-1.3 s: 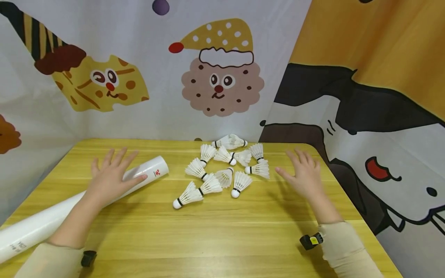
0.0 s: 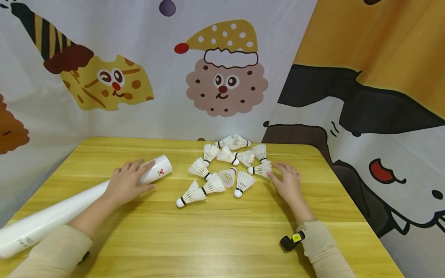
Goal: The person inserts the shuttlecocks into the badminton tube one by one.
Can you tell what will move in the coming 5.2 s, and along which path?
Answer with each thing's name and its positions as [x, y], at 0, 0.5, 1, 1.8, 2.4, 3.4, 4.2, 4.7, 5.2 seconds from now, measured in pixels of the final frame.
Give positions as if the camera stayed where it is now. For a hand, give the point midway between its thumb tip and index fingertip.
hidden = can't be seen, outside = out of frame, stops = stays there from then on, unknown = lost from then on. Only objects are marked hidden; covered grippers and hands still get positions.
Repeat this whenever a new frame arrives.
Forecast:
white shuttlecock tube: [85, 204] [85, 204] [85, 204] [86, 199] [95, 191] [116, 184] [128, 185] stops
white feather shuttlecock: [261, 170] [261, 169] [260, 168] [261, 167] [261, 164] [255, 155] [240, 147] [224, 149] [216, 156]
left hand: [154, 174] [154, 175] [152, 174] [153, 171] [158, 167] [171, 169] [180, 174] [180, 175] [182, 177]
right hand: [271, 169] [271, 171] [269, 172] [271, 171] [273, 168] [270, 160] [253, 153] [237, 155] [228, 162]

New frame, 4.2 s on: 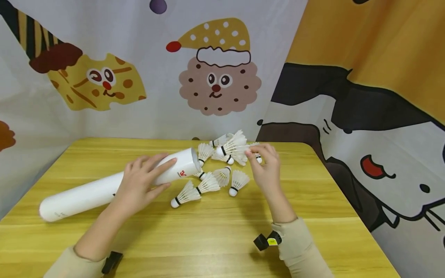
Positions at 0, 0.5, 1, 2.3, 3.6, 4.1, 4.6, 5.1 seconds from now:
white feather shuttlecock: [234, 146] [218, 148] [210, 155] [200, 163] hidden hidden hidden hidden
right hand: [247, 152] [231, 154] [222, 161] [201, 174] [199, 174] [217, 168] [245, 169] [248, 174]

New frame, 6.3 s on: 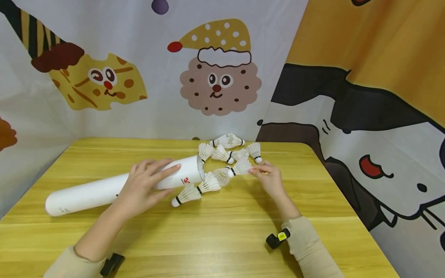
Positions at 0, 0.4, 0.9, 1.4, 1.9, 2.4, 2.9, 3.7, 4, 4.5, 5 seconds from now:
white feather shuttlecock: [240, 168] [238, 163] [223, 167] [210, 168] [209, 170] [206, 171] hidden hidden hidden hidden hidden
right hand: [252, 170] [252, 166] [238, 169] [222, 174] [208, 176] [203, 176] [202, 179] [221, 167] [226, 167] [230, 171] [229, 174]

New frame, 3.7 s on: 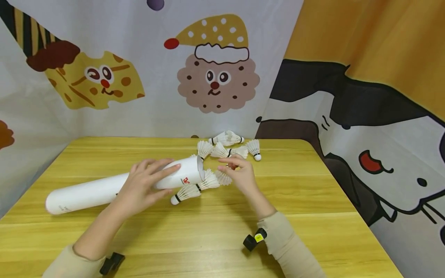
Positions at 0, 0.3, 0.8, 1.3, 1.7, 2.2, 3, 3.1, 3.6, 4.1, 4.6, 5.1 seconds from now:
white feather shuttlecock: [224, 176] [224, 176] [224, 176] [224, 175] [225, 172] [229, 175] [228, 167] [227, 166] [217, 173] [210, 176] [206, 175] hidden
right hand: [219, 164] [225, 165] [229, 168] [228, 172] [231, 171] [236, 167] [240, 159] [239, 158] [229, 163] [216, 165] [207, 164] [201, 169]

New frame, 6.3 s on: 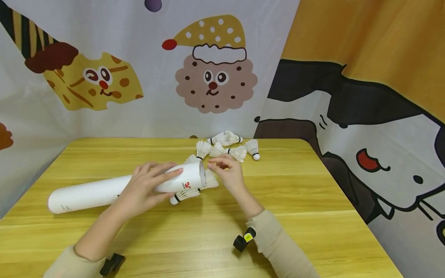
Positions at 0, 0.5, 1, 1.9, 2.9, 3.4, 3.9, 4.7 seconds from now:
white feather shuttlecock: [238, 153] [238, 153] [238, 153] [238, 153] [238, 153] [237, 153] [233, 161] [221, 167]
right hand: [210, 163] [233, 155] [242, 155] [239, 159] [246, 157] [246, 158] [245, 166] [235, 175]

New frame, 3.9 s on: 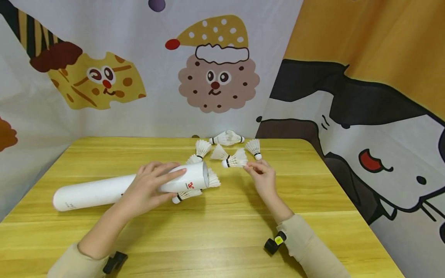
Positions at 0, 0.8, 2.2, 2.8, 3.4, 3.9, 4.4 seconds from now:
white feather shuttlecock: [236, 160] [225, 166] [210, 174] hidden hidden hidden hidden
right hand: [247, 166] [238, 174] [209, 185] [205, 182] [208, 178] [222, 160] [225, 149]

